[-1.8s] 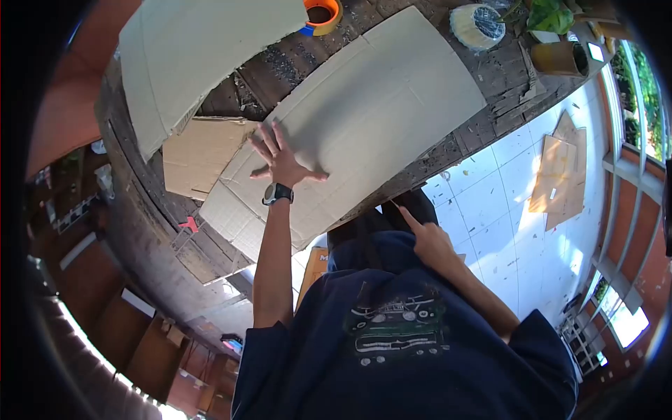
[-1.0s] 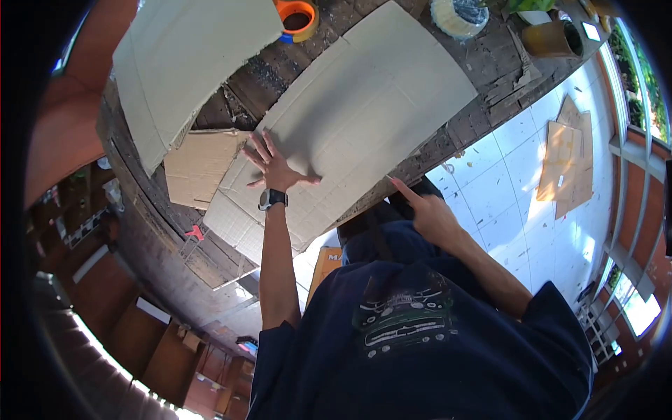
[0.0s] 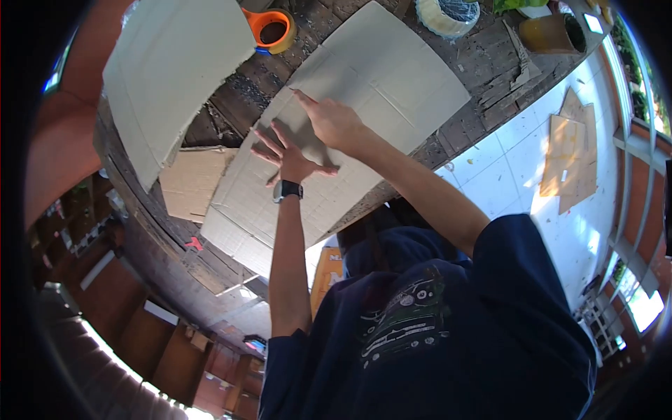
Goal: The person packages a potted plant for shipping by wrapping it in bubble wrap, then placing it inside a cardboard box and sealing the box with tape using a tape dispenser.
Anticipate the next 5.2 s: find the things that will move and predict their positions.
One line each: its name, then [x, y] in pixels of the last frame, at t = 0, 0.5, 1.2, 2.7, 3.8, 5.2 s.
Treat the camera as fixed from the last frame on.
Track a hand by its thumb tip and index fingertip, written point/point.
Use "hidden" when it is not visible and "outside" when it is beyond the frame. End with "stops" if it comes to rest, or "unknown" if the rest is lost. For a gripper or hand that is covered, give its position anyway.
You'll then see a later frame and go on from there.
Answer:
red utility knife: [302, 97] [363, 147] [350, 119] [346, 68] [437, 143] [360, 38]
left hand: [335, 170]/[269, 125] [335, 169]/[271, 123] [334, 169]/[270, 123] [335, 173]/[270, 126] [334, 171]/[271, 123] [385, 117]/[327, 54]
right hand: [320, 119]/[299, 86] [385, 173]/[359, 133] [374, 153]/[351, 115] [371, 92]/[343, 56] [455, 173]/[435, 136] [381, 64]/[361, 33]

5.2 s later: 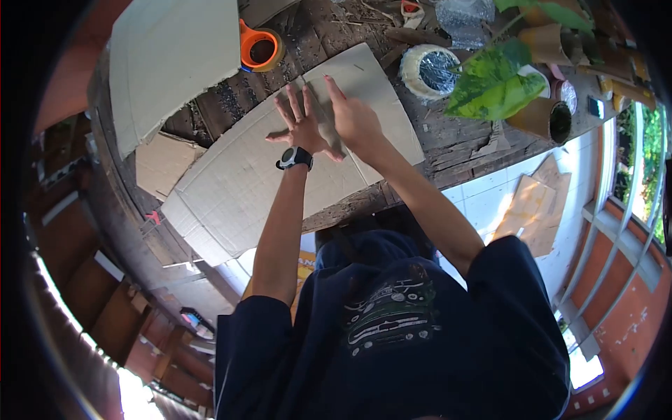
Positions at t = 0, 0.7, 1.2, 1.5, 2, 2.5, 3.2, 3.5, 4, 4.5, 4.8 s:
long cardboard strip: [294, 155] [294, 155] [294, 155] [294, 155] [294, 155] [294, 155] [275, 164] [270, 164] [161, 150] [179, 175] [178, 163]
red utility knife: [332, 86] [353, 82] [402, 136] [388, 116] [372, 58] [470, 170] [464, 156] stops
left hand: [338, 158]/[303, 87] [339, 157]/[300, 88] [335, 154]/[307, 88] [337, 156]/[305, 87] [340, 157]/[306, 85] [339, 154]/[305, 88] [212, 243]/[198, 254] [208, 265]/[212, 271] [242, 295]/[251, 288] [258, 295]/[258, 281] [251, 258]/[235, 250]
right hand: [342, 116]/[335, 81] [351, 96]/[352, 61] [412, 172]/[404, 127] [394, 145]/[392, 109] [384, 88]/[376, 56] [468, 189]/[471, 162] [408, 156]/[423, 141] [419, 149]/[424, 138] [100, 222]/[63, 210] [251, 262]/[245, 255] [243, 229]/[240, 228]

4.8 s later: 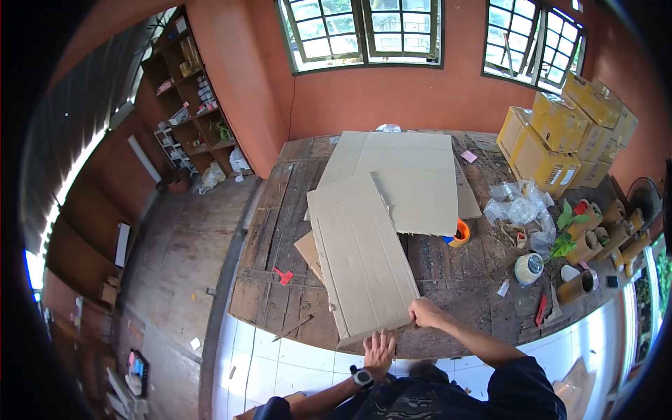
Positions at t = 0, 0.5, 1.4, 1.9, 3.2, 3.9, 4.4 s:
long cardboard strip: [360, 260] [361, 250] [358, 264] [357, 262] [355, 263] [352, 253] [351, 245]
left hand: [392, 350]/[391, 334] [387, 324]/[386, 318] [378, 341]/[375, 327] [371, 332]/[373, 322] [369, 320]/[367, 309] [350, 312]/[351, 300] [355, 301]/[352, 291]
right hand: [416, 319]/[413, 317] [404, 318]/[404, 315] [404, 323]/[407, 324] [397, 330]/[395, 325] [402, 314]/[398, 313] [397, 297]/[394, 290] [397, 276]/[393, 263]

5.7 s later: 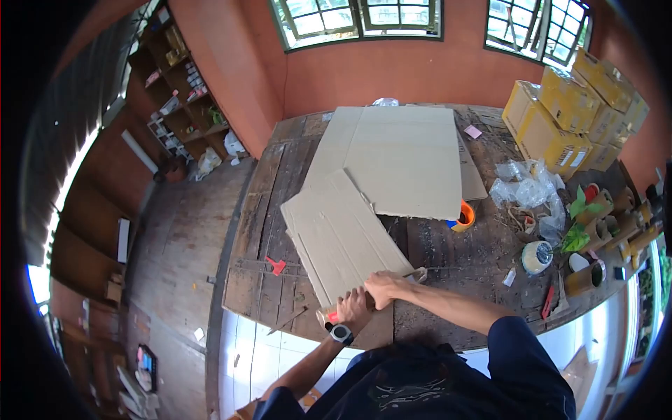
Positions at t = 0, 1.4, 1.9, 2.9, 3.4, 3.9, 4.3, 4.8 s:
long cardboard strip: [344, 247] [344, 255] [344, 246] [356, 253] [347, 255] [339, 259] [339, 261] [348, 264]
left hand: [365, 307]/[358, 296] [357, 312]/[355, 303] [341, 294]/[341, 287] [337, 304]/[335, 291] [342, 302]/[343, 293] [345, 307]/[346, 295] [344, 309]/[344, 298] [344, 287]/[351, 275]
right hand: [380, 300]/[378, 292] [385, 310]/[383, 303] [366, 292]/[355, 276] [390, 258]/[396, 272] [394, 270]/[403, 259] [380, 303]/[377, 292] [381, 304]/[373, 290] [383, 296]/[377, 277]

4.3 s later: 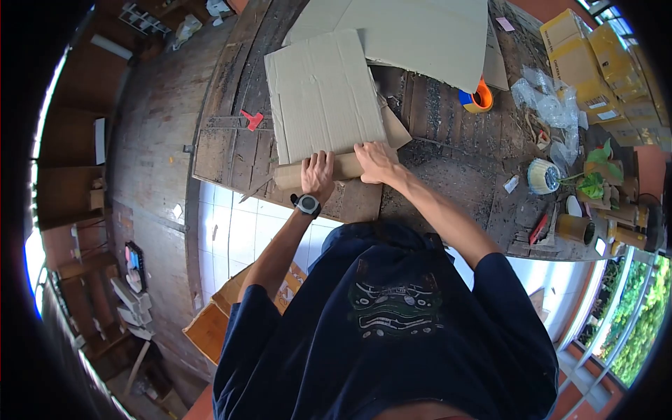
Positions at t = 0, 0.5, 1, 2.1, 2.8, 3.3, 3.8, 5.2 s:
long cardboard strip: [328, 113] [340, 116] [337, 116] [375, 124] [424, 231] [432, 247] [436, 255] [484, 230]
left hand: [327, 172]/[329, 159] [332, 145]/[343, 130] [355, 149]/[368, 136] [380, 160]/[384, 149] [417, 258]/[443, 243] [424, 268]/[443, 248] [421, 251]/[443, 239] [493, 241]/[507, 229]
right hand: [371, 172]/[364, 153] [378, 162]/[375, 138] [373, 185]/[361, 159] [394, 184]/[402, 163] [429, 280]/[416, 266] [430, 285]/[450, 259] [445, 289]/[440, 270] [492, 269]/[483, 247]

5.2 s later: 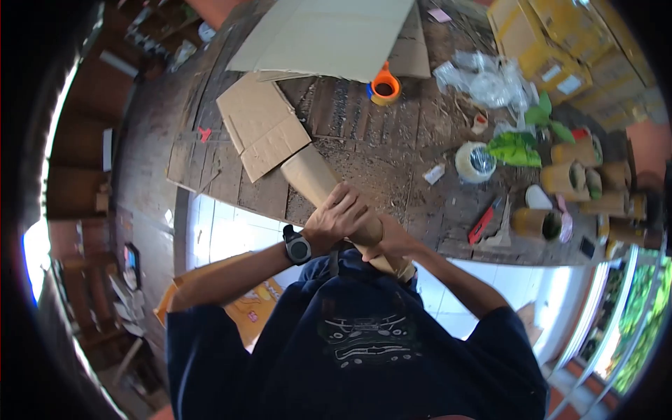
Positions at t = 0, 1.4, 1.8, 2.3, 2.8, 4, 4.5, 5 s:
long cardboard strip: [344, 210] [325, 186] [338, 155] [347, 150] [327, 162] [322, 167] [347, 171] [343, 155]
leafy plant in white ribbed pot: [476, 162] [476, 162] [476, 162] [476, 162] [476, 162] [473, 157] [516, 151] [304, 197]
left hand: [354, 221]/[368, 208] [322, 181]/[341, 174] [319, 152]/[350, 136] [327, 188]/[326, 159] [236, 171]/[227, 153] [205, 193]/[205, 188] [243, 200]/[241, 193] [256, 185]/[259, 187]
right hand: [364, 256]/[360, 232] [334, 212]/[333, 205] [334, 178]/[358, 160] [388, 198]/[393, 187] [440, 214]/[446, 194] [456, 164]/[491, 160] [501, 152]/[536, 154] [303, 216]/[328, 185]

